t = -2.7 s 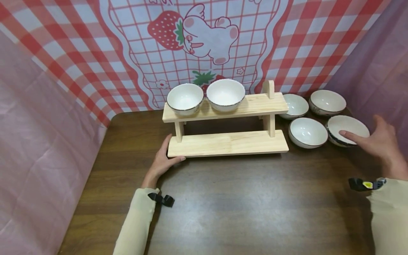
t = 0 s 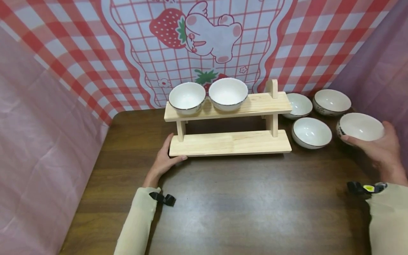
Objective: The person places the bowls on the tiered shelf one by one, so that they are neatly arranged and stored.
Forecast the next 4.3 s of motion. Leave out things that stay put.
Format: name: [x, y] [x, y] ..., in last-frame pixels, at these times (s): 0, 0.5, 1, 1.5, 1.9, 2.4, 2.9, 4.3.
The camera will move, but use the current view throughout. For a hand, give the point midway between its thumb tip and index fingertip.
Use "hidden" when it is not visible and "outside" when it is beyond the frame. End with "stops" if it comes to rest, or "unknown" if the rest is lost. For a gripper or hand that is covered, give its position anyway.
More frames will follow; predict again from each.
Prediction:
white bowl with dark blue patterned rim: [360, 129] [362, 123] [355, 111] [339, 102] [320, 97] [300, 96] [286, 94] [272, 93]
right hand: [361, 129] [362, 123] [357, 111] [343, 100] [325, 95] [304, 93] [288, 91] [276, 90]

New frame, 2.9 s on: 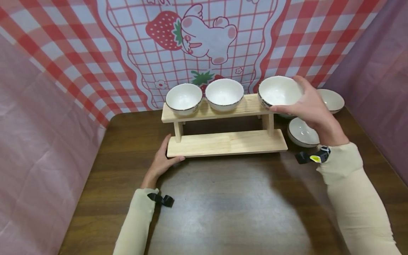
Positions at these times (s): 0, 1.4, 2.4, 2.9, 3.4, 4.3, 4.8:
white bowl with dark blue patterned rim: [280, 94] [267, 93] stops
right hand: [283, 91] [271, 90] [272, 89] [287, 85] [306, 87] [324, 111] [320, 123]

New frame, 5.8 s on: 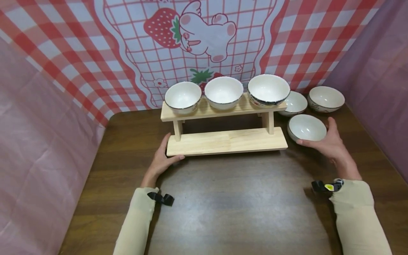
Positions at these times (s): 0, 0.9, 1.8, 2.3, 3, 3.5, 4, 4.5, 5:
pale blue-white bowl with brown rim: [307, 129] [306, 129] [307, 129] [308, 129] [311, 129] [303, 131] [289, 134] [272, 135] [255, 136]
right hand: [317, 127] [312, 128] [312, 128] [313, 128] [317, 128] [310, 130] [296, 133] [280, 133] [262, 133]

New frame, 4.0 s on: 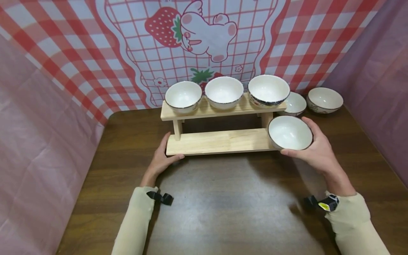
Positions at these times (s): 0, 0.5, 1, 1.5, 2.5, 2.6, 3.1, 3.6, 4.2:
pale blue-white bowl with brown rim: [290, 134] [273, 135] [256, 135] [237, 138] [210, 140] [208, 140] [198, 139] [190, 139] [187, 138]
right hand: [295, 133] [279, 134] [262, 133] [243, 136] [216, 138] [214, 138] [205, 138] [197, 136] [194, 136]

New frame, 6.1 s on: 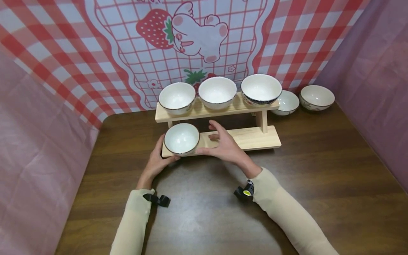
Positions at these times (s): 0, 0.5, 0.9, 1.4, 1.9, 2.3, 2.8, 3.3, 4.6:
right hand: [208, 134] [225, 137] [246, 137] [273, 128] [302, 115] [319, 106] [329, 99] [329, 95] [324, 98]

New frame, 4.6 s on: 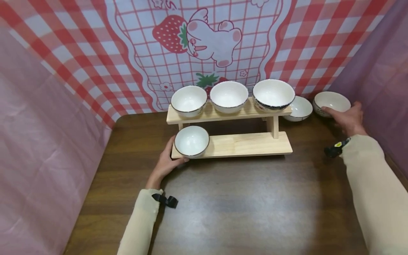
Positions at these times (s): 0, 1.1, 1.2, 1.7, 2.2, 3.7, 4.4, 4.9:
cream floral bowl with brown rim: [331, 104] [332, 103] [331, 103] [332, 103] [333, 102] [342, 114] [327, 121] [315, 128]
right hand: [340, 105] [335, 101] [335, 100] [335, 100] [337, 99] [347, 114] [332, 119] [322, 127]

